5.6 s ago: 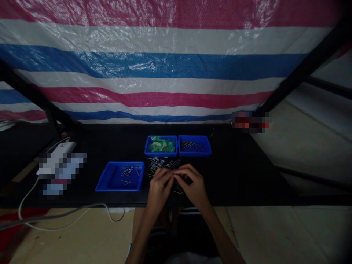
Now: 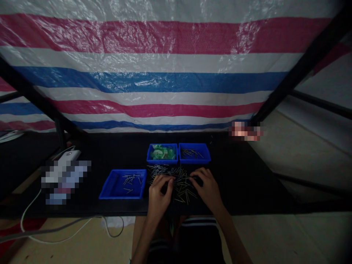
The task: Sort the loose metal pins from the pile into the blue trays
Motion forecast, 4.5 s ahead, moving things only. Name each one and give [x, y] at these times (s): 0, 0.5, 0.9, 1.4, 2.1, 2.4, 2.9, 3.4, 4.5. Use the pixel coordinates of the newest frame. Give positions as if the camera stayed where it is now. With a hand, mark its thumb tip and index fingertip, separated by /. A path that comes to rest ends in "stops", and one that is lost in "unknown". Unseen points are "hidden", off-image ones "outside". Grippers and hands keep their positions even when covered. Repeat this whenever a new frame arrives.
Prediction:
thin metal pin: hidden hidden [187, 176] [175, 178] [176, 180] [176, 180] [176, 182] [176, 180] hidden
right hand: [191, 177]/[190, 177] [191, 178]/[189, 177] [189, 175]/[188, 176] [178, 178]/[177, 179] [177, 181]/[174, 180] [178, 181]/[175, 180] [179, 182]/[176, 183] [179, 182]/[176, 182] [183, 181]/[182, 179]

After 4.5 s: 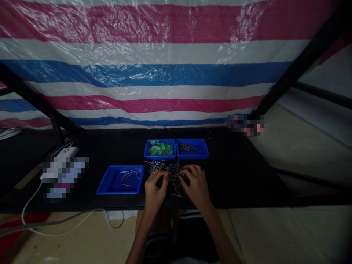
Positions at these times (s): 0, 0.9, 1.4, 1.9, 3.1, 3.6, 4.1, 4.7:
left hand: [167, 174]/[171, 176] [171, 177]/[174, 175] [172, 179]/[177, 175] stops
right hand: [181, 176]/[180, 174] [179, 176]/[178, 177] [174, 178]/[173, 176] [174, 179]/[173, 177] stops

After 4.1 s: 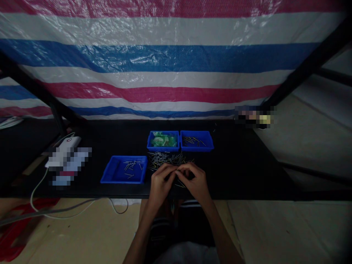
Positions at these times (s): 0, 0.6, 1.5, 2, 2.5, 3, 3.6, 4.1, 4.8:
thin metal pin: hidden hidden hidden hidden [181, 164] [176, 168] stops
right hand: [178, 172]/[178, 171] [179, 171]/[178, 171] [193, 156]/[193, 155] [192, 161]/[192, 160] [185, 162]/[185, 163] [179, 171]/[177, 170] stops

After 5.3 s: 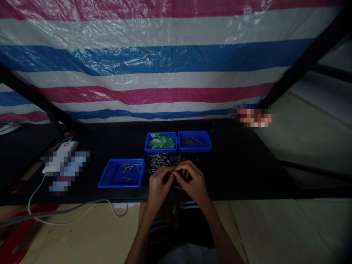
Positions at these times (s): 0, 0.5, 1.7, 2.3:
right hand: [177, 172]/[177, 171] [176, 173]/[176, 172] [182, 162]/[181, 157] [179, 160]/[177, 159]

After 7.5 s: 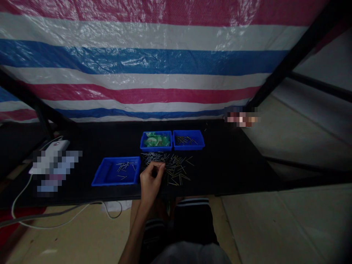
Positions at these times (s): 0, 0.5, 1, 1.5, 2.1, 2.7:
left hand: [164, 165]/[164, 167] [164, 165]/[164, 167] [164, 165]/[164, 167] [168, 168]/[168, 170] [170, 169]/[171, 167] [170, 169]/[171, 166]

